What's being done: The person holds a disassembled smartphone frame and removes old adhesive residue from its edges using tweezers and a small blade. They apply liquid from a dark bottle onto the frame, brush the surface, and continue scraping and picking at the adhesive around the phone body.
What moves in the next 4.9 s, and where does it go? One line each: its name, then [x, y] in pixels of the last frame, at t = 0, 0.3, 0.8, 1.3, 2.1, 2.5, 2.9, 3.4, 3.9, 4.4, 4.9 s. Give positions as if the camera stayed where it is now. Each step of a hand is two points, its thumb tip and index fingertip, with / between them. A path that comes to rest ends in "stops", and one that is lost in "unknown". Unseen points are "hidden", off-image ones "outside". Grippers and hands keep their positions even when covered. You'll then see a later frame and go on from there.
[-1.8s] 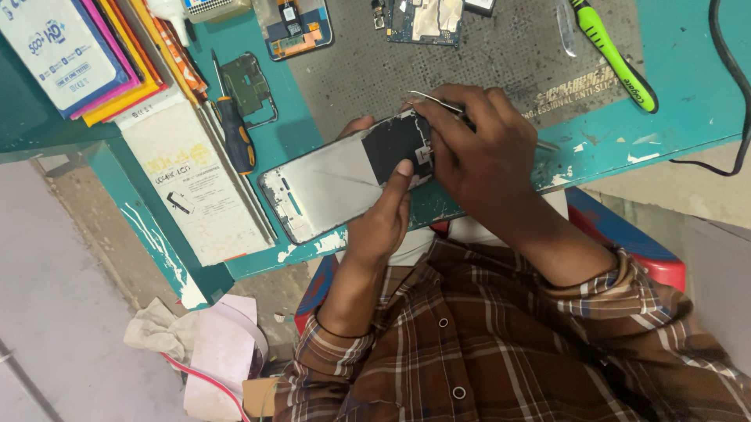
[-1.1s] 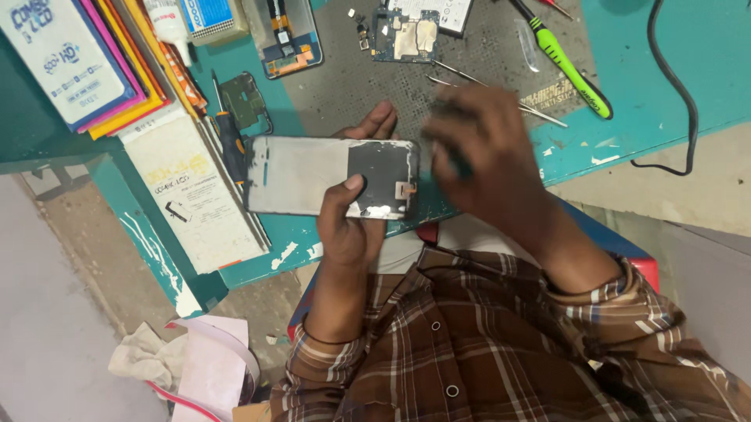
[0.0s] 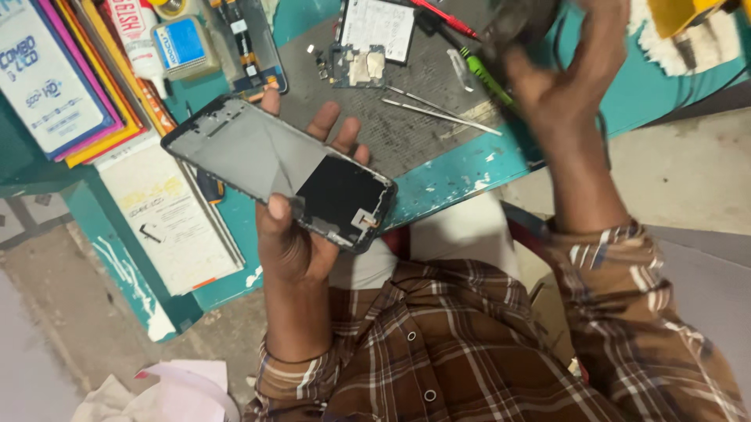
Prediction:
smartphone frame: [279, 173] [279, 177] [277, 185] [279, 184] [284, 186] [311, 172] [320, 144] [318, 123] [312, 125] [305, 129] [303, 131]
metal tweezers: [441, 114] [441, 114] [441, 114] [441, 114] [441, 114] [441, 114] [441, 114] [441, 114] [429, 110] [438, 144] [440, 137]
dark bottle with yellow label: [522, 21] [498, 101] [491, 108] [494, 103] [498, 63] outside outside outside outside hidden hidden
left hand: [277, 202]/[272, 95] [273, 213]/[270, 95] [282, 225]/[270, 98] [281, 226]/[272, 96] [284, 226]/[275, 102] [338, 175]/[260, 122] [357, 147]/[254, 96] [347, 138]/[317, 95] [330, 145]/[331, 139] [318, 155]/[318, 155] [316, 157]/[317, 156]
right hand: [506, 47]/outside [477, 130]/[480, 128] [469, 141]/[462, 146] [469, 133]/[456, 139] [491, 85]/[514, 50] outside [393, 207]/[404, 158] [390, 178]/[389, 168] [426, 142]/[413, 118] [419, 201]/[393, 171] [416, 196]/[391, 171]

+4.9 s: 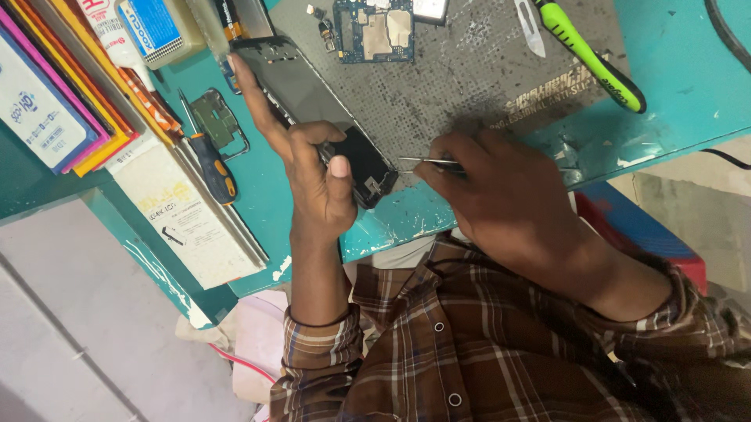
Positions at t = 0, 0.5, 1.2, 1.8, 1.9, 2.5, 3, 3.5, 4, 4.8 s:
metal tweezers: [479, 168] [472, 165] [467, 160] [470, 139] [466, 139] [458, 146] [451, 147] [474, 153] [484, 120] [481, 123]
right hand: [455, 194]/[423, 167] [449, 193]/[420, 164] [453, 190]/[416, 157] [424, 176]/[416, 163] [426, 175]/[419, 164] [428, 181]/[420, 168] [418, 174]/[410, 161] [433, 191]/[423, 181] [433, 187]/[418, 171] [443, 196]/[419, 167]

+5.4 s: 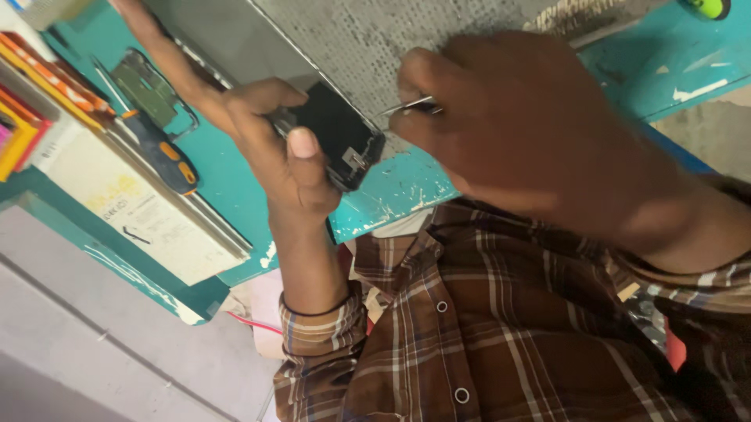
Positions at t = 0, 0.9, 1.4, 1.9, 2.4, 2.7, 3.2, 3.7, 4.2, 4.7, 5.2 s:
smartphone frame: [268, 68] [262, 72] [262, 73] [264, 73] [263, 72] [263, 72] [277, 72] [282, 65] [280, 58] [287, 43] [296, 42]
metal tweezers: [499, 73] [486, 97] [482, 94] [492, 104] [488, 100] [495, 86] [490, 86] [491, 81] [481, 76] [487, 74] [494, 79]
left hand: [286, 139]/[303, 96] [289, 138]/[300, 102] [289, 135]/[297, 101] [289, 132]/[298, 103] [291, 134]/[300, 103] [292, 133]/[301, 102] [301, 124]/[310, 98] [306, 107]/[315, 79] [313, 104]/[325, 73] [330, 81]/[330, 61] [335, 74]/[336, 65]
right hand: [430, 147]/[413, 125] [434, 142]/[408, 123] [434, 142]/[411, 122] [436, 149]/[410, 124] [433, 144]/[416, 125] [428, 142]/[409, 119] [431, 144]/[397, 113] [419, 137]/[397, 114] [422, 123]/[398, 108] [425, 117]/[398, 100] [427, 124]/[401, 108]

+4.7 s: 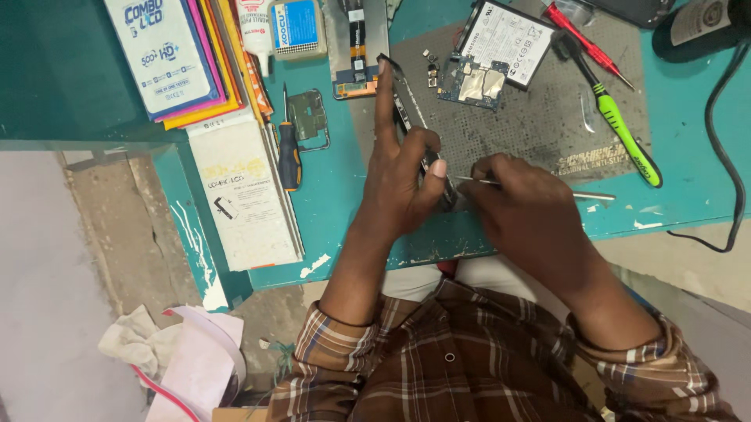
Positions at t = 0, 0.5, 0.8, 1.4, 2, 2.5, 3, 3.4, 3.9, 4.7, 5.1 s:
smartphone frame: [417, 127] [419, 128] [418, 131] [418, 131] [417, 132] [417, 132] [418, 132] [418, 134] [413, 134] [405, 142] [398, 135]
metal tweezers: [534, 188] [539, 193] [546, 200] [542, 197] [542, 197] [548, 205] [552, 200] [549, 205] [558, 205] [533, 175] [533, 175]
left hand: [441, 156]/[432, 148] [443, 153]/[432, 152] [440, 160]/[430, 155] [438, 163]/[430, 154] [437, 165]/[429, 155] [436, 165]/[430, 155] [436, 165]/[430, 155] [435, 164]/[429, 152] [430, 161]/[423, 152] [413, 166]/[347, 116] [405, 182]/[347, 129]
right hand: [482, 204]/[468, 186] [482, 208]/[468, 192] [484, 212]/[475, 197] [483, 211]/[473, 194] [480, 207]/[466, 191] [483, 213]/[470, 200] [483, 213]/[473, 203] [482, 210]/[472, 203] [486, 208]/[475, 200] [549, 145]/[551, 136] [626, 124]/[622, 102]

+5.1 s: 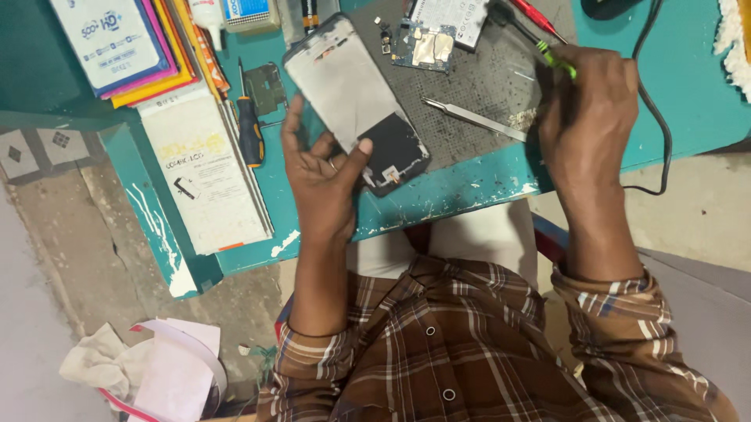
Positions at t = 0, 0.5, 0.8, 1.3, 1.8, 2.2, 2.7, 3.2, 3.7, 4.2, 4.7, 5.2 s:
smartphone frame: [357, 104] [348, 147] [344, 154] [341, 156] [338, 151] [333, 142] [362, 143] [380, 157] [369, 139] [396, 148] [397, 170] [373, 149]
green and black toothbrush: [554, 59] [529, 143] [488, 166] [505, 165] [515, 173] [518, 163] [539, 150] [452, 128] [534, 144] [446, 165] [530, 93] [506, 170]
left hand: [367, 149]/[306, 102] [381, 163]/[352, 109] [389, 169]/[346, 105] [387, 160]/[339, 99] [384, 155]/[330, 93] [381, 146]/[324, 83] [396, 156]/[369, 88] [423, 180]/[376, 96] [406, 157]/[336, 64] [421, 185]/[420, 150] [429, 203]/[399, 93] [408, 174]/[354, 87]
right hand: [565, 76]/[559, 55] [508, 148]/[521, 120] [476, 160]/[470, 136] [490, 163]/[480, 141] [485, 171]/[471, 150] [480, 165]/[465, 145] [517, 150]/[506, 138] [437, 137]/[419, 108] [514, 149]/[505, 124] [408, 162]/[381, 130] [511, 85]/[503, 57] [483, 178]/[468, 145]

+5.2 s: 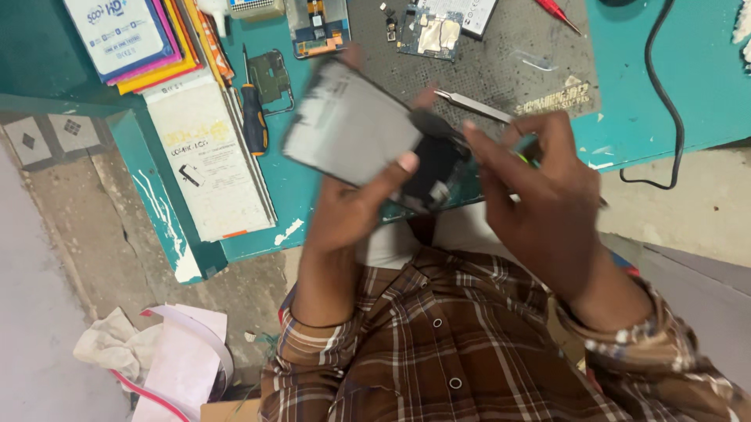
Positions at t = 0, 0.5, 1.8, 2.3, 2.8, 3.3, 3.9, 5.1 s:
smartphone frame: [375, 135] [332, 138] [422, 102] [439, 198] [451, 208] [451, 208] [452, 215] [452, 217]
green and black toothbrush: [510, 156] [568, 80] [572, 85] stops
left hand: [411, 160]/[358, 71] [361, 145]/[248, 59] [384, 203]/[360, 154] [380, 191]/[368, 119] [402, 183]/[402, 132] [403, 180]/[401, 134] [454, 186]/[449, 170] [463, 193]/[448, 180]
right hand: [487, 165]/[472, 130] [573, 103]/[570, 51] [514, 110]/[515, 61] [490, 190]/[482, 142] [505, 207]/[504, 164] [507, 204]/[499, 162] [515, 154]/[477, 147] [505, 160]/[481, 174]

